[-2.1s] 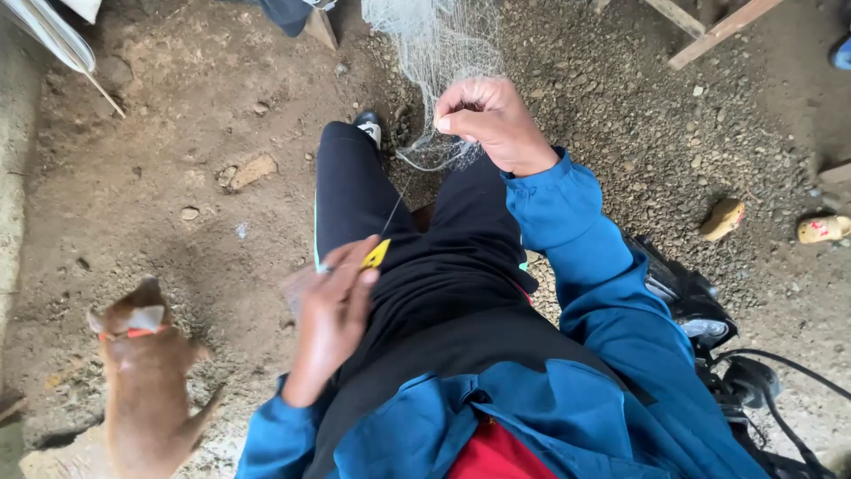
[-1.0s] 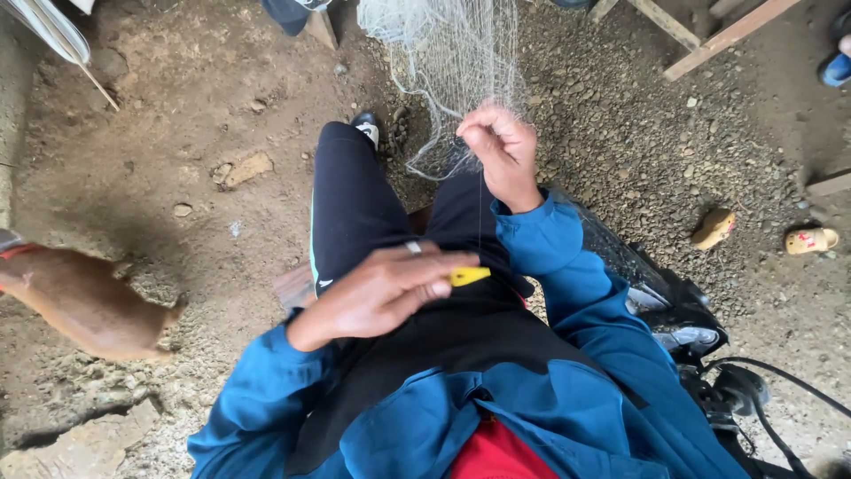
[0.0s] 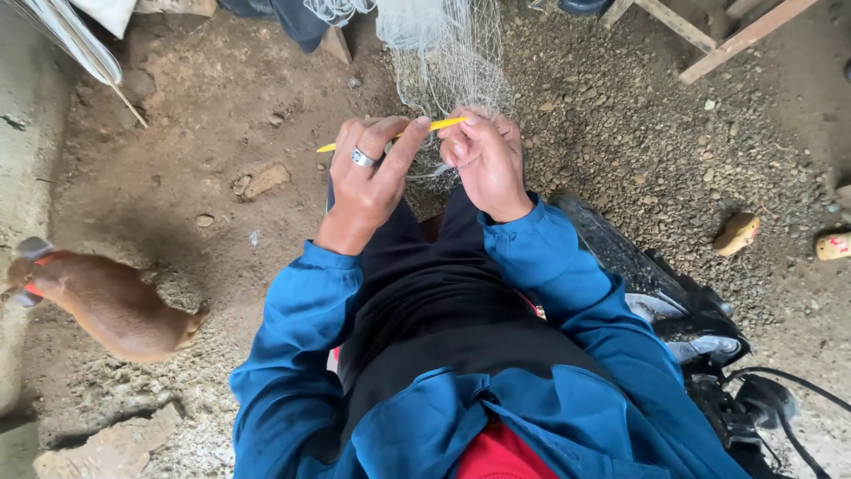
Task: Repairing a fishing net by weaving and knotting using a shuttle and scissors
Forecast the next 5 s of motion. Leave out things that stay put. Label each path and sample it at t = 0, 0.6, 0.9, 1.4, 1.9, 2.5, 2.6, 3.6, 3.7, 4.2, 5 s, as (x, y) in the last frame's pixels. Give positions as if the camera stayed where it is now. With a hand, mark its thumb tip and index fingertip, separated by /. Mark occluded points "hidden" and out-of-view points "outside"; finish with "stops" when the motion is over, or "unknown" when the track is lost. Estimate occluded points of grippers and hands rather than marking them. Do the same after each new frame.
yellow netting shuttle: (394, 134) (399, 135) (420, 135) (332, 242) (381, 284) (332, 223) (345, 161) (450, 112) (457, 108) (467, 98) (514, 124)
white fishing net: (447, 64) (441, 52) (428, 52) (436, 76) (436, 89) (449, 76) (454, 66) (476, 52) (476, 50) (470, 47) (469, 51)
left hand: (408, 139)/(429, 121) (431, 138)/(443, 114) (427, 141)/(427, 138) (352, 235)/(362, 214) (418, 271)/(448, 251) (376, 193)/(358, 154) (352, 171)/(351, 140) (446, 119)/(450, 94) (451, 116)/(454, 92) (455, 112)/(462, 83) (581, 181)/(582, 193)
right hand: (462, 119)/(438, 139) (457, 108)/(434, 140) (439, 111)/(429, 154) (451, 132)/(434, 131) (443, 139)/(441, 144) (478, 111)/(463, 101) (490, 101)/(474, 93) (524, 85)/(508, 87) (520, 88)/(503, 92) (502, 99)/(484, 103) (519, 90)/(502, 93)

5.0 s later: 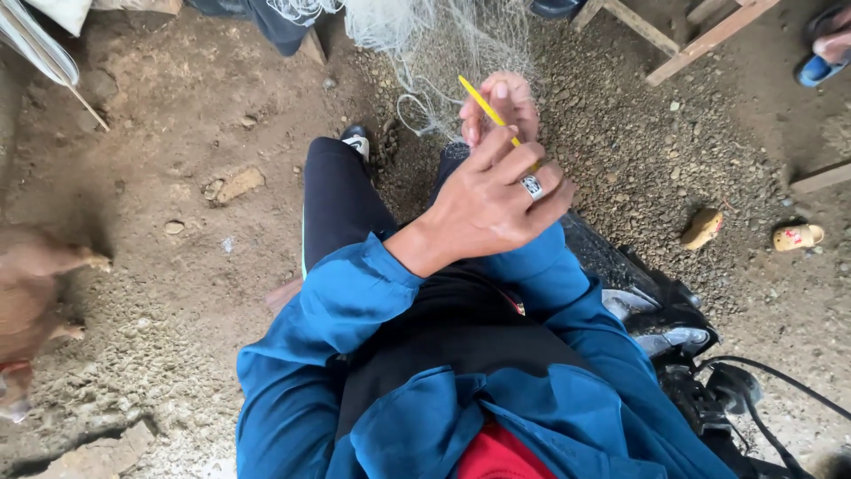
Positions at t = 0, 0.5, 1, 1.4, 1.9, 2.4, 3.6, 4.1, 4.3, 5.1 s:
yellow netting shuttle: (500, 122) (415, 93) (441, 178) (425, 249) (473, 312) (590, 344) (562, 280) (394, 140) (401, 134) (471, 97)
white fishing net: (452, 51) (468, 46) (459, 64) (481, 48) (484, 31) (479, 60) (444, 62) (450, 62) (449, 58) (454, 15)
left hand: (568, 179)/(568, 191) (434, 120)/(424, 137) (443, 170)/(457, 156) (424, 234)/(447, 221) (511, 300)/(538, 293) (635, 338)/(639, 332) (554, 287)/(560, 253) (407, 131)/(422, 110) (405, 121)/(430, 108) (455, 107)/(481, 76)
right hand: (503, 89)/(485, 93) (525, 75)/(511, 82) (530, 75)/(515, 81) (562, 62)/(546, 67) (569, 55)/(559, 57) (529, 87)/(516, 93) (470, 116)/(473, 67) (466, 126)/(469, 60) (467, 126)/(471, 59) (475, 103)/(494, 33)

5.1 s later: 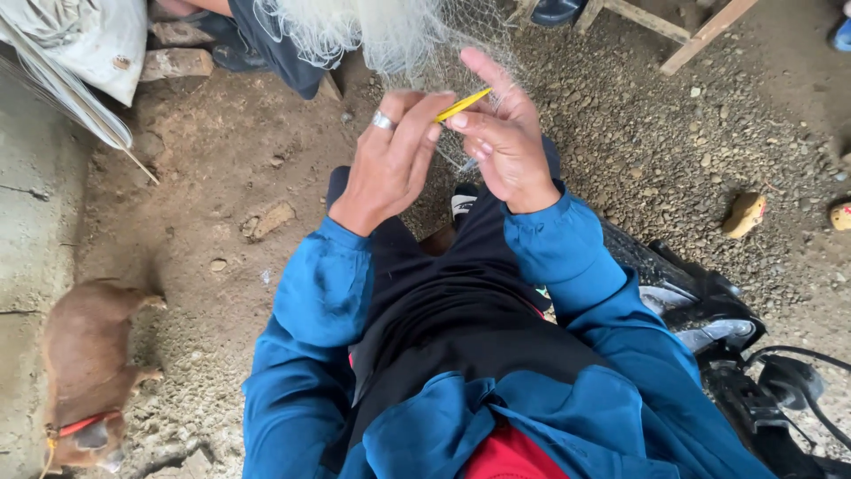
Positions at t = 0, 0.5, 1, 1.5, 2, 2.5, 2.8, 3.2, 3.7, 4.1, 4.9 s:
yellow netting shuttle: (441, 117) (458, 103) (358, 138) (450, 230) (444, 266) (452, 286) (472, 288) (371, 101) (388, 102) (394, 100) (497, 195)
white fishing net: (423, 47) (418, 38) (430, 68) (415, 76) (430, 67) (436, 82) (440, 81) (458, 76) (459, 76) (458, 69) (435, 68)
left hand: (429, 128)/(447, 98) (452, 99)/(455, 85) (414, 129)/(423, 138) (489, 271)/(486, 276) (442, 274)/(448, 251) (494, 290)/(493, 262) (520, 296)/(514, 264) (414, 90)/(428, 85) (426, 101)/(439, 103) (431, 100)/(446, 100) (522, 226)/(522, 237)
right hand: (451, 121)/(465, 56) (434, 112)/(445, 61) (453, 130)/(446, 70) (438, 141)/(440, 75) (443, 139)/(449, 71) (453, 143)/(462, 85) (463, 149)/(494, 85) (494, 122)/(507, 78) (491, 122)/(498, 76) (488, 122)/(493, 74) (466, 122)/(465, 62)

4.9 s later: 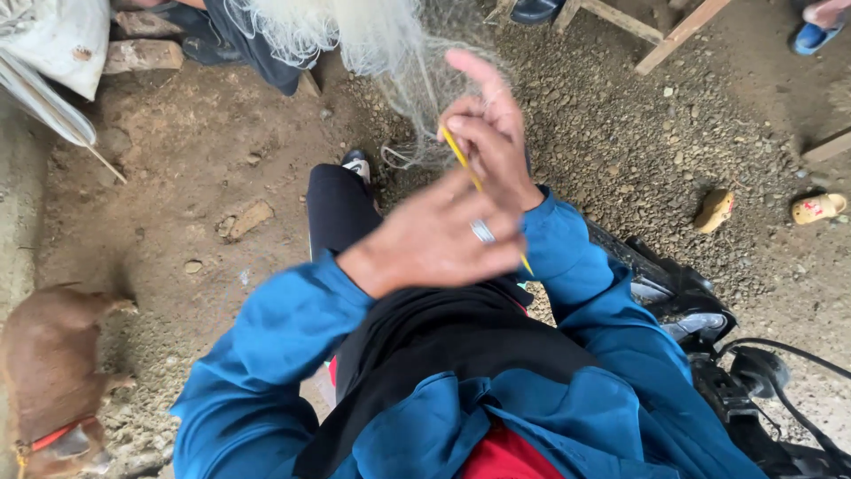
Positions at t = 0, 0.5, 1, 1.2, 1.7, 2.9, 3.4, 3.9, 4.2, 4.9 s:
yellow netting shuttle: (484, 194) (541, 317) (529, 296) (532, 290) (556, 291) (546, 291) (530, 283) (524, 277) (513, 260) (344, 156)
white fishing net: (419, 64) (422, 81) (424, 81) (421, 76) (439, 77) (430, 80) (409, 72) (397, 63) (396, 59) (389, 35)
left hand: (509, 225)/(509, 236) (536, 307)/(545, 311) (532, 289)/(538, 297) (538, 279)/(546, 288) (552, 282)/(570, 284) (546, 284)/(559, 286) (528, 275)/(543, 280) (520, 270)/(538, 277) (509, 263)/(538, 246) (343, 169)/(346, 141)
right hand: (451, 120)/(450, 58) (468, 121)/(480, 60) (451, 123)/(478, 60) (453, 117)/(473, 63) (495, 93)/(487, 89) (465, 116)/(471, 86) (450, 108)/(452, 74) (453, 102)/(445, 99) (449, 94)/(446, 93) (425, 80)/(422, 84)

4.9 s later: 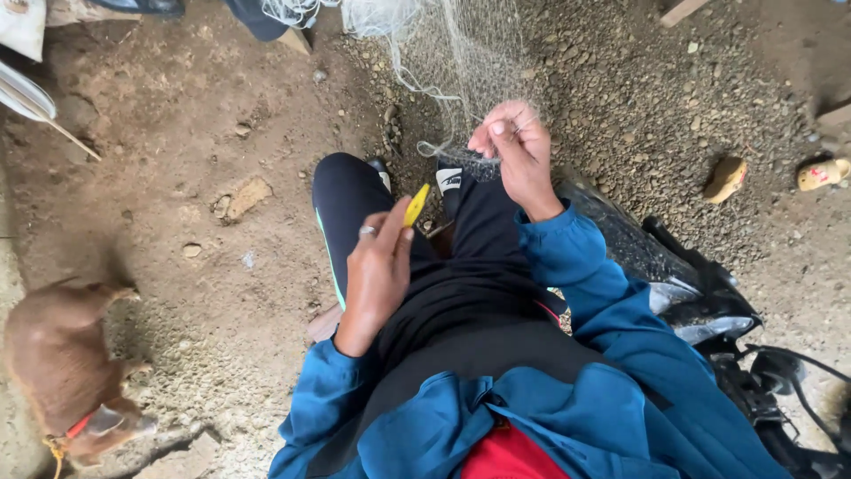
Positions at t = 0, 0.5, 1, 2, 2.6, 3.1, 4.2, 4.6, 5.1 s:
yellow netting shuttle: (410, 217) (541, 226) (534, 191) (538, 243) (506, 206) (459, 123) (471, 125) (470, 124) (480, 129)
white fishing net: (455, 67) (451, 62) (449, 52) (430, 46) (465, 37) (440, 38) (445, 38) stops
left hand: (409, 231)/(411, 200) (536, 235)/(552, 205) (524, 196)/(540, 184) (528, 248)/(547, 228) (500, 215)/(508, 196) (452, 139)/(451, 120) (362, 197)/(361, 181) (365, 368)/(355, 351) (354, 363)/(338, 331)
right hand: (497, 123)/(490, 124) (484, 145)/(481, 140) (513, 123)/(501, 130) (459, 88)/(453, 85) (503, 59)/(493, 71) (482, 83)/(471, 96) (488, 88)/(482, 93) (490, 80)/(482, 86) (496, 78)/(487, 87)

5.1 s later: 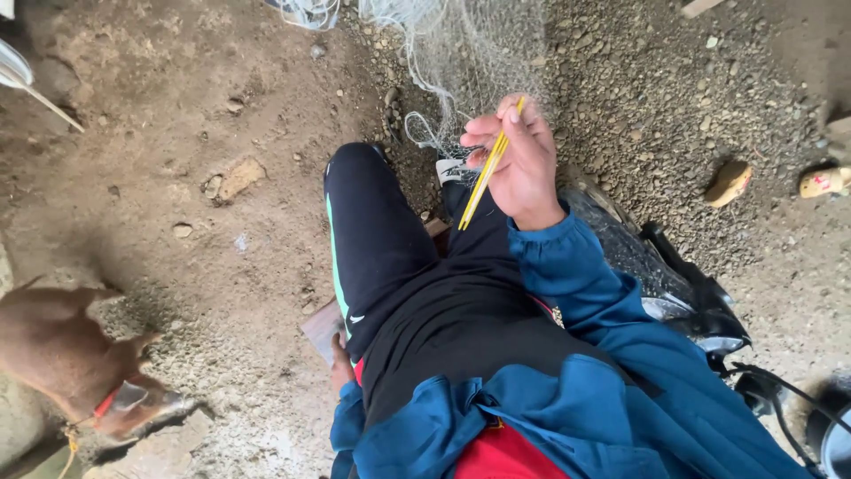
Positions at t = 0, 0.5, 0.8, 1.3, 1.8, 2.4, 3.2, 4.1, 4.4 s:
yellow netting shuttle: (492, 162) (507, 180) (518, 186) (510, 181) (499, 181) (500, 180) (510, 171) (521, 166) (519, 170)
white fishing net: (465, 64) (482, 77) (490, 77) (482, 80) (467, 76) (470, 77) (485, 77) stops
metal scissors: hidden (334, 227) (387, 177) (404, 163) (396, 163) (404, 164) (398, 171) (430, 169) (435, 171)
left hand: (349, 363)/(333, 332) (330, 237)/(308, 223) (358, 186)/(349, 175) (368, 170)/(358, 139) (360, 168)/(351, 141) (371, 170)/(363, 143) (378, 181)/(370, 153) (408, 186)/(395, 151) (415, 183)/(406, 155)
right hand: (513, 111)/(502, 118) (524, 133)/(515, 138) (536, 143)/(526, 147) (527, 134)/(517, 139) (515, 136)/(507, 142) (518, 139)/(508, 144) (529, 131)/(521, 137) (541, 124)/(532, 131) (538, 128)/(527, 133)

